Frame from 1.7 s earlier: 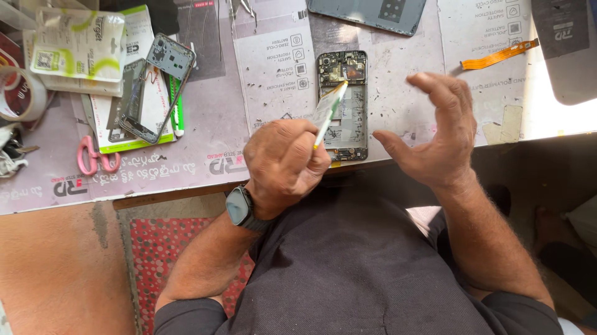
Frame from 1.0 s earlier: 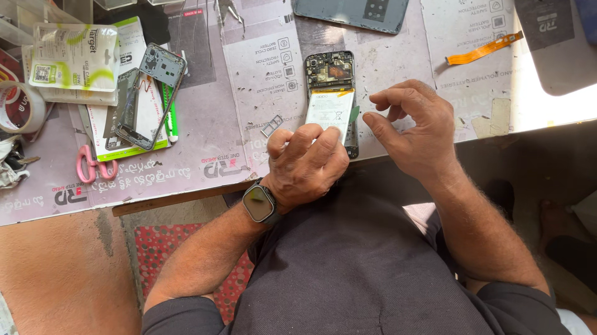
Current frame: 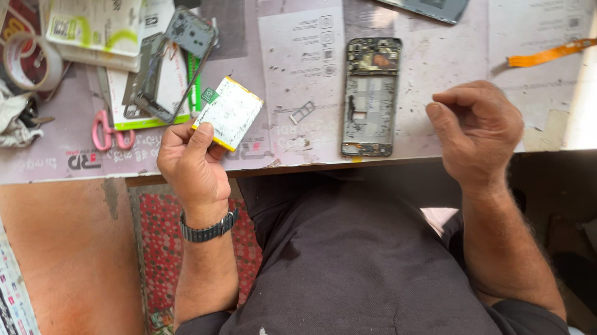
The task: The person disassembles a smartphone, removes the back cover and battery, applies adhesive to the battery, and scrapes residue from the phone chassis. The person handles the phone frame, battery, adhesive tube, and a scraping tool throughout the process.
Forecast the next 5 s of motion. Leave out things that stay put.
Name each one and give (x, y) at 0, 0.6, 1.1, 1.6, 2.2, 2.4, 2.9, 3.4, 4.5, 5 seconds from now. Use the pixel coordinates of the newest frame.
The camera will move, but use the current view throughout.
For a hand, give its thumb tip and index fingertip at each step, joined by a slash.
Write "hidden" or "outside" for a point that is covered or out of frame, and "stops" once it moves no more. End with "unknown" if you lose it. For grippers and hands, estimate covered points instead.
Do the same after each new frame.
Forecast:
phone battery with yellow edges: (229, 114) (229, 108) (237, 108) (249, 111) stops
left hand: (203, 125)/(198, 127) (202, 125)/(199, 125) (232, 145)/(207, 125) (291, 167)/(279, 145) (342, 158)/(343, 144) (343, 156)/(345, 143) (361, 148)/(362, 125) (368, 154)/(366, 123) (349, 156)/(343, 127) (330, 161)/(330, 129)
right hand: (432, 101)/(439, 105) (423, 103)/(432, 107) (429, 108)/(435, 106) (424, 113)/(431, 109) (356, 118)/(351, 108) (366, 118)/(366, 113) (574, 56)/(583, 48) (494, 85)/(506, 77) outside outside

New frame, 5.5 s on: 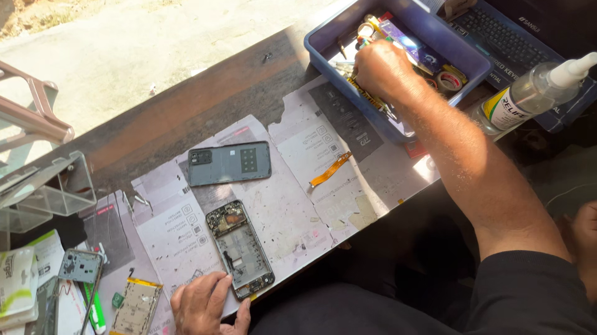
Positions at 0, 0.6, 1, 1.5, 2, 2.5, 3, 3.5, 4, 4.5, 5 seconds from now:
metal tweezers: hidden hidden (245, 254) (245, 254) (249, 255) (236, 253) (233, 256) (239, 271) (233, 250) stops
left hand: (244, 303)/(228, 280) (233, 298)/(223, 284) (240, 306)/(222, 293) (242, 307)/(226, 296) stops
right hand: (365, 69)/(361, 67) (319, 160)/(316, 155) (255, 253)/(250, 246) (256, 245)/(252, 247) (260, 244)/(257, 246) (256, 248)/(246, 244) (235, 256)/(241, 248) (236, 259)/(245, 254) (238, 257)/(250, 250) (239, 259)/(248, 251) (240, 260)/(254, 255)

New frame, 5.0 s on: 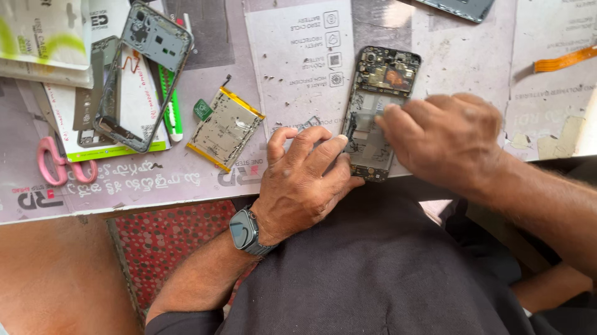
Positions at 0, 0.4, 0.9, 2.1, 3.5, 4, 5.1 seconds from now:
metal tweezers: (372, 114) (367, 146) (372, 132) (368, 146) (369, 123) (371, 126) (371, 132)
right hand: (379, 128)/(397, 129) (366, 135)/(385, 130) (379, 138)/(398, 134) (371, 136)/(387, 132) (373, 131)/(391, 124) (377, 125)/(396, 122) (376, 142)/(394, 132)

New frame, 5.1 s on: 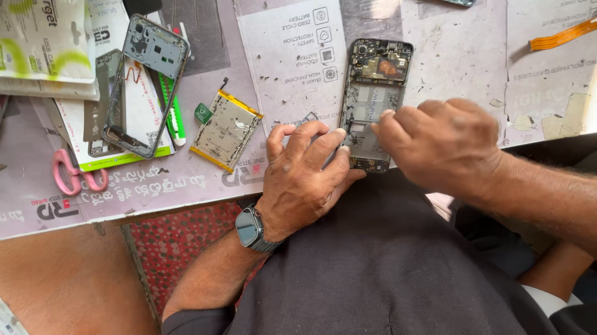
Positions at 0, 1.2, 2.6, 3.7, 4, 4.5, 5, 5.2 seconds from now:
open phone chassis with circuit board: (375, 106) (377, 107) (376, 91) (382, 114) (370, 111) (374, 109) stops
metal tweezers: (368, 124) (369, 136) (336, 134) (395, 135) (380, 122) (363, 108) stops
left hand: (360, 176)/(344, 157) (362, 176)/(347, 154) (362, 174)/(349, 154) (324, 157)/(312, 142) (344, 166)/(325, 137) (354, 176)/(339, 154) stops
right hand: (375, 134)/(392, 122) (375, 136)/(393, 126) (357, 129)/(366, 122) (413, 136)/(406, 122) (391, 125)/(389, 113) (380, 104)/(376, 97) (385, 104)/(382, 101) (392, 112)/(381, 105)

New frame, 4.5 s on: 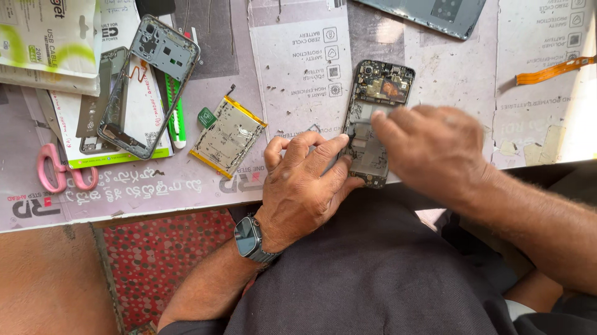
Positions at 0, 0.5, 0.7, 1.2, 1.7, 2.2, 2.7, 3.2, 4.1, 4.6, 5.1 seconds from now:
metal tweezers: (368, 121) (369, 122) (368, 121) (383, 125) (349, 135) (365, 138) (372, 135) (381, 131) (377, 130) (373, 141) (375, 149)
right hand: (385, 118)/(381, 111) (388, 119)/(386, 115) (395, 126)/(385, 119) (378, 127)/(381, 115) (356, 123)/(361, 120) (372, 133)/(389, 125) (419, 167)/(425, 166) (393, 132)/(391, 121) (401, 133)/(391, 124) (392, 146)/(384, 135) (395, 147)/(384, 141)

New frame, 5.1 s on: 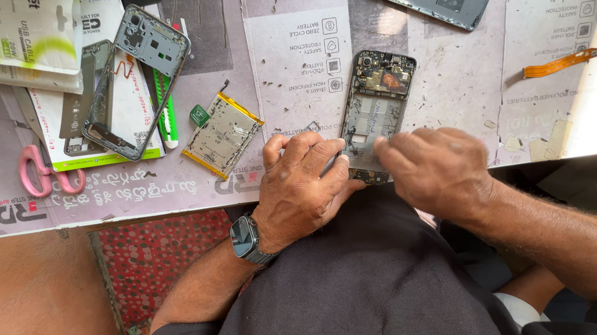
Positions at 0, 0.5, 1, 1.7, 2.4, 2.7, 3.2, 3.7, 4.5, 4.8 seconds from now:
metal tweezers: (370, 148) (369, 133) (368, 136) (366, 139) (364, 137) (362, 135) (374, 135) (342, 139) (336, 135) (348, 132)
right hand: (391, 146)/(380, 139) (390, 136)/(383, 132) (390, 138)/(383, 135) (385, 139)/(382, 140) (380, 138)/(383, 142) (374, 138)/(381, 139) (374, 140)/(382, 134) (363, 137)/(353, 126) (349, 139)/(360, 117) (367, 126)/(385, 116)

